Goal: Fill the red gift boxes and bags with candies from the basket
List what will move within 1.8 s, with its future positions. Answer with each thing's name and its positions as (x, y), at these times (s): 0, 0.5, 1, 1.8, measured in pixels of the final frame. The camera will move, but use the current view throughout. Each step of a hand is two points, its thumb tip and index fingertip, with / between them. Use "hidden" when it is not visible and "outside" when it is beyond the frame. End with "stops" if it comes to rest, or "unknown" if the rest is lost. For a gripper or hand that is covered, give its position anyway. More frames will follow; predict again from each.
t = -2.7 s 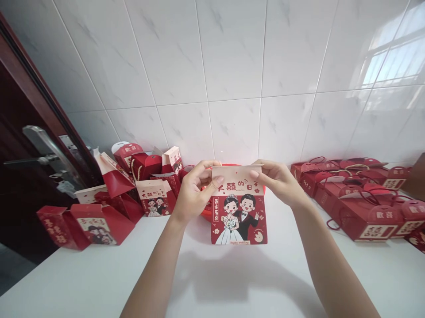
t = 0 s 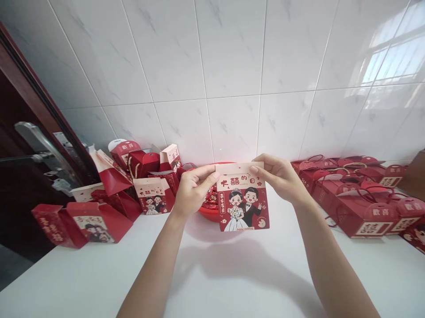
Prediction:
red gift box with white-gowned bride and groom: (242, 199) (243, 199) (295, 222) outside
left hand: (223, 173)/(227, 172) (223, 172)/(225, 184) (230, 180)/(228, 177) (231, 194)/(230, 192)
right hand: (250, 167)/(250, 173) (251, 168)/(250, 174) (319, 201)/(324, 214) outside

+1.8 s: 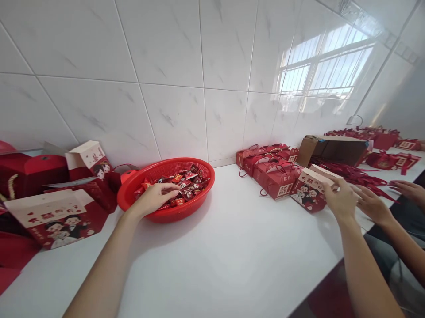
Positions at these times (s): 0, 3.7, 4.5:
left hand: (182, 191)/(182, 190) (165, 198)/(175, 187) (159, 189)/(173, 175)

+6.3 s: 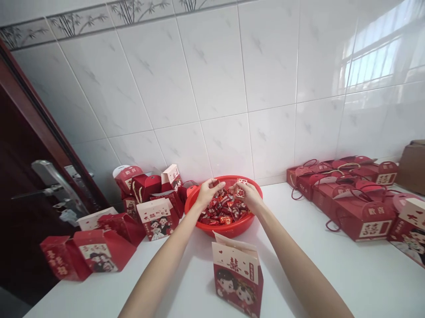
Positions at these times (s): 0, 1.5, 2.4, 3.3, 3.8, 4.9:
left hand: (226, 183)/(220, 186) (227, 206)/(230, 202) (225, 196)/(226, 193) (226, 196)/(232, 197) (221, 203)/(229, 199) (225, 180)/(221, 175)
right hand: (235, 181)/(235, 186) (240, 179)/(242, 180) (242, 180)/(244, 180) (243, 179)/(246, 180) (244, 179)/(247, 180) (235, 178)/(236, 178)

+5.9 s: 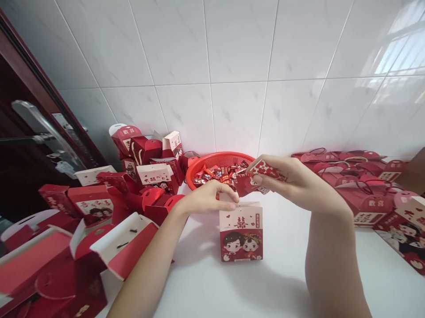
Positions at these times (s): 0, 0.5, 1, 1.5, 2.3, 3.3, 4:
red gift box with traditionally dressed cartoon couple: (241, 233) (239, 236) (239, 236) (239, 236) (241, 231) (240, 195) (246, 199)
handful of red wrapped candies: (254, 178) (246, 195) (241, 194) (239, 200) hidden hidden hidden
left hand: (237, 211)/(239, 206) (233, 231)/(237, 201) (235, 231)/(237, 206) (235, 231)/(239, 202) (237, 214)/(242, 201) (226, 170)/(218, 149) (229, 178)/(229, 168)
right hand: (252, 176)/(258, 186) (243, 197)/(256, 203) (239, 197)/(255, 201) (242, 196)/(250, 208) (241, 187)/(235, 189) (248, 171)/(236, 159) (248, 160)/(250, 173)

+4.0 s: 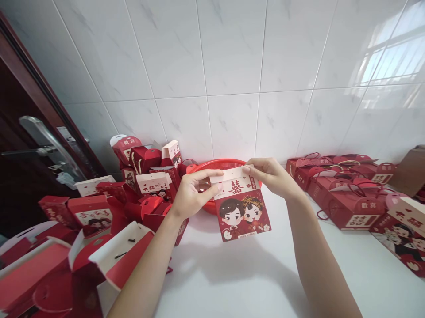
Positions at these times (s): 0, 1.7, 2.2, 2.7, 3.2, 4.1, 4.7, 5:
red gift box with traditionally dressed cartoon couple: (240, 205) (394, 241) stops
open red gift box with cord handles: (123, 256) (123, 256) (123, 256) (153, 273) (221, 234) (230, 233) stops
left hand: (224, 185)/(225, 175) (220, 212)/(236, 213) (90, 193)/(107, 190) (125, 191)/(142, 194) (209, 193)/(218, 193) (187, 205)/(192, 199) (228, 187)/(231, 185) (228, 188)/(236, 178)
right hand: (241, 167)/(245, 179) (333, 220)/(321, 206) (170, 260)/(147, 239) (192, 247)/(189, 253) (247, 216)/(245, 220) (252, 198)/(245, 193) (244, 198)/(241, 199) (244, 198)/(241, 200)

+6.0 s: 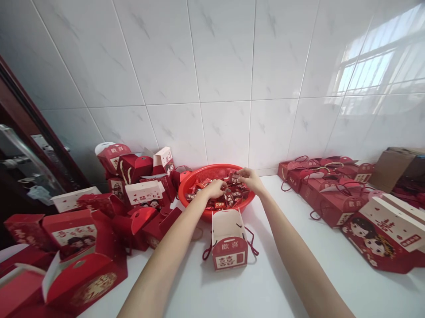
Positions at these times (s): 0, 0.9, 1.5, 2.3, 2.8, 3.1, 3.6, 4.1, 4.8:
left hand: (224, 192)/(230, 191) (228, 177)/(228, 171) (217, 179)/(224, 177) (228, 192)/(233, 192) (224, 178)/(228, 180) (219, 185)/(224, 182) (221, 209)/(227, 207) (228, 181)/(224, 180) (220, 180)/(217, 172)
right hand: (239, 180)/(236, 175) (238, 171)/(242, 173) (240, 168)/(244, 172) (238, 168)/(243, 171) (238, 168)/(240, 171) stops

